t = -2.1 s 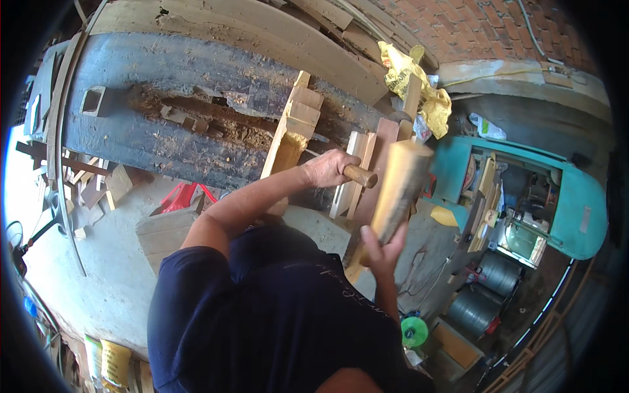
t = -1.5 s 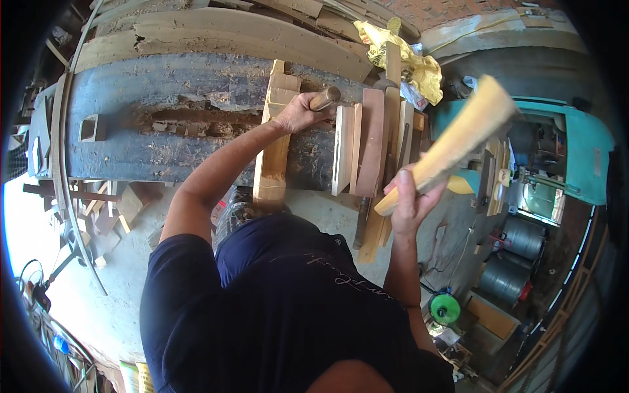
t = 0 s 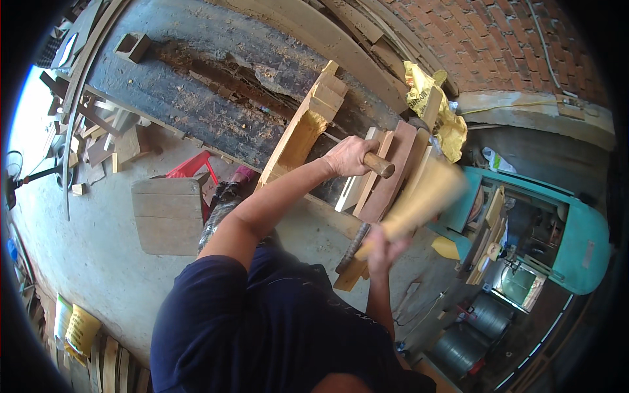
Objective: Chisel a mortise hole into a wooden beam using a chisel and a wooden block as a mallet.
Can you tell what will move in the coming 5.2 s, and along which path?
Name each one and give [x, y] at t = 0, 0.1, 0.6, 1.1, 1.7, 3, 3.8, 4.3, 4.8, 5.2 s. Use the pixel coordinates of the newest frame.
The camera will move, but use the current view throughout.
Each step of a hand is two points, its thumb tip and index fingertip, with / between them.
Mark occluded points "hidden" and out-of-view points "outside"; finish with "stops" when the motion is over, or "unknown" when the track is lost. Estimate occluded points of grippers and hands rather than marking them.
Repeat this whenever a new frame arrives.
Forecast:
wooden-handled chisel: [362, 155] [355, 154] [361, 134] [362, 140] [361, 139] [353, 137] [346, 141] [322, 186] [309, 184] [303, 187]
tapered wooden mallet block: [418, 206] [388, 197] [473, 212] [494, 225] [411, 164] [501, 184] [387, 178] [412, 283] [333, 255] [305, 284]
left hand: [369, 162]/[368, 153] [367, 163]/[365, 155] [377, 141]/[371, 131] [379, 139]/[366, 139] [373, 139]/[368, 136] [372, 132]/[360, 136] [356, 144]/[349, 140] [336, 198]/[328, 190] [324, 198]/[315, 188] [314, 200]/[309, 190]
right hand: [373, 226]/[398, 208] [368, 226]/[395, 204] [435, 223]/[442, 205] [464, 236]/[471, 210] [403, 191]/[418, 175] [460, 198]/[473, 179] [364, 201]/[379, 186] [350, 263]/[375, 255] [302, 252]/[323, 243] [281, 252]/[298, 247]

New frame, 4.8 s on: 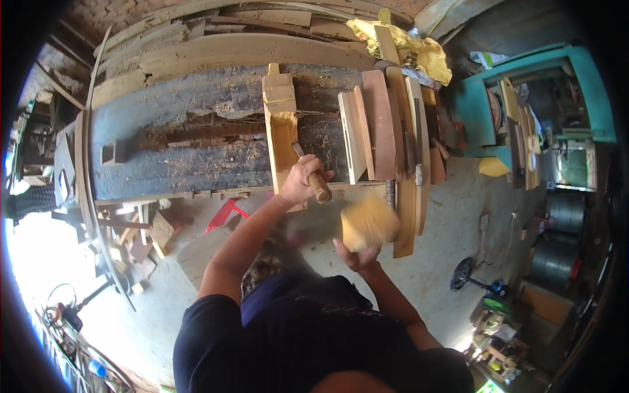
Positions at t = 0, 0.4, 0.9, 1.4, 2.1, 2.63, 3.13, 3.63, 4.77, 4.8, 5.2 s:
wooden-handled chisel: [312, 174] [310, 180] [303, 181] [303, 161] [298, 138] [310, 184] [308, 168] [320, 157] [322, 168] stops
tapered wooden mallet block: [367, 226] [357, 268] [328, 211] [354, 209] [333, 153] [431, 264] [331, 212] [430, 225] [382, 231] [352, 201] [344, 199]
left hand: [332, 178]/[319, 175] [327, 186]/[317, 180] [320, 193]/[312, 187] [321, 160]/[313, 159] [323, 137]/[320, 137] [326, 190]/[316, 183] [328, 188]/[318, 182] [335, 165]/[330, 154] [335, 176]/[328, 169] [334, 178]/[327, 171] [335, 181]/[329, 176]
right hand: [336, 238]/[351, 219] [321, 247]/[334, 235] [315, 241]/[331, 229] [338, 235]/[352, 226] [334, 197]/[353, 178] [369, 247]/[381, 252] [326, 242]/[338, 231] [363, 232]/[376, 228] [347, 235]/[359, 229] [342, 228]/[353, 221] [339, 230]/[351, 220]

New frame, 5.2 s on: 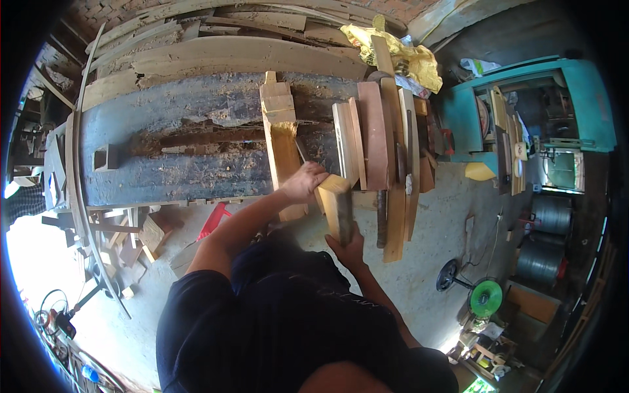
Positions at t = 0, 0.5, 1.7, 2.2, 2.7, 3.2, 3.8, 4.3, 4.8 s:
wooden-handled chisel: [311, 175] [311, 176] [285, 165] [279, 165] [280, 168] [265, 119] [256, 109] [259, 105] [255, 112]
tapered wooden mallet block: [336, 208] [407, 235] [317, 194] [304, 171] [306, 141] [331, 106] [298, 113] [293, 60] [282, 48]
notched yellow wooden beam: [282, 143] [282, 143] [282, 143] [267, 145] stops
left hand: [327, 190]/[321, 185] [325, 185]/[322, 179] [300, 171]/[292, 165] [292, 177]/[292, 166] [296, 173]/[293, 166] [287, 122]/[281, 124] [277, 101]/[272, 107] [279, 99]/[272, 109] [273, 110]/[275, 110]
right hand: [331, 238]/[343, 229] [352, 245]/[363, 233] [312, 208]/[316, 201] [301, 185]/[306, 175] [299, 155]/[306, 152] [321, 140]/[334, 130] [298, 143]/[315, 124] [297, 127]/[319, 96] [293, 132]/[317, 91]

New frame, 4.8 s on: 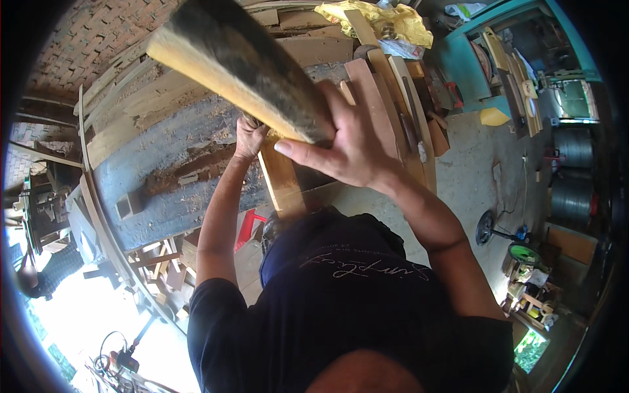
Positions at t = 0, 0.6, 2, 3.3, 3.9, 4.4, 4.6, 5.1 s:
wooden-handled chisel: [252, 126] [249, 130] [248, 128] [266, 111] [272, 114] [265, 120] [266, 118] [261, 127]
tapered wooden mallet block: [246, 74] [271, 108] [256, 75] [277, 77] [297, 97] [272, 63] [286, 84] [287, 118]
left hand: [268, 118]/[270, 118] [265, 124]/[267, 117] [270, 121]/[265, 125] [282, 109]/[287, 100] [288, 109]/[282, 113] [283, 113]/[277, 117] [283, 113]/[276, 119] [286, 116]/[289, 111]
right hand: [283, 152]/[295, 103] [287, 142]/[302, 115] [284, 136]/[303, 106] [298, 134]/[314, 101] [306, 133]/[321, 107] [300, 143]/[318, 99] [302, 135]/[317, 109] [309, 162]/[320, 134]

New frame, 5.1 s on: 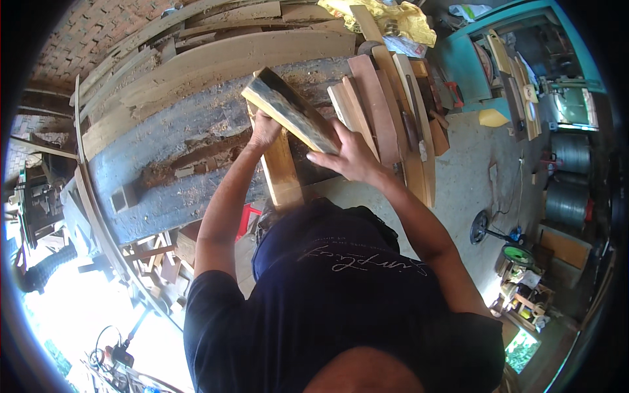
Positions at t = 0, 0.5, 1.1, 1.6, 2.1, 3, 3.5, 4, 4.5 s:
wooden-handled chisel: [263, 120] [317, 187] [281, 151] [296, 150] [320, 199] [311, 202] [311, 187] [310, 183] [311, 174]
tapered wooden mallet block: [292, 112] [343, 175] [369, 204] [372, 208] [358, 226] [378, 283] [392, 274] [379, 270] [341, 211]
left hand: [290, 110]/[292, 104] [332, 191]/[329, 187] [305, 143]/[297, 151] [316, 148]/[307, 155] [334, 199]/[325, 197] [326, 211]/[320, 206] [329, 192]/[317, 189] [327, 186]/[315, 183] [330, 181]/[318, 177]
right hand: [313, 158]/[324, 130] [354, 217]/[359, 190] [358, 241]/[369, 226] [354, 235]/[364, 225] [332, 246]/[349, 239] [331, 263]/[349, 258] [340, 268]/[358, 261] [329, 250]/[342, 243] [323, 235]/[337, 222]

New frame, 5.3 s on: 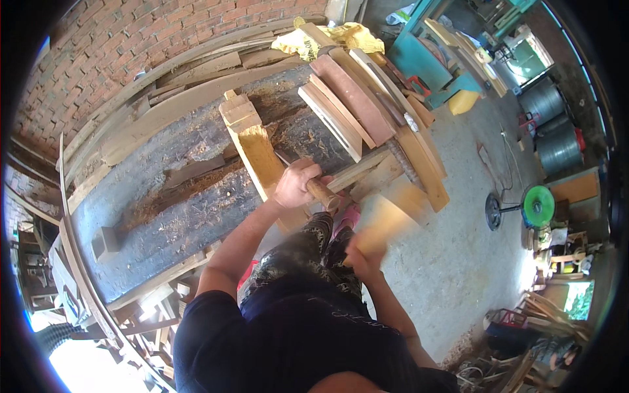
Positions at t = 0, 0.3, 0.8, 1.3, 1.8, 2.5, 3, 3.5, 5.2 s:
wooden-handled chisel: [309, 182] [307, 185] [305, 176] [306, 184] [305, 183] [305, 180] [303, 185] [303, 180] outside
tapered wooden mallet block: [385, 221] [394, 217] [344, 206] [362, 204] [407, 236] [341, 204] [427, 212] [417, 225] [273, 182]
left hand: [326, 184]/[314, 179] [328, 186]/[313, 184] [325, 179]/[312, 177] [326, 184]/[313, 181] [324, 181]/[312, 180] [325, 179]/[314, 179] [322, 182]/[313, 183] [320, 172]/[309, 175] outside
right hand: [346, 244]/[356, 227] [359, 246]/[374, 226] [343, 247]/[355, 224] [343, 245]/[359, 223] [348, 247]/[359, 226] [342, 240]/[352, 219] [395, 254]/[390, 228] [347, 248]/[355, 226] [276, 212]/[270, 206]

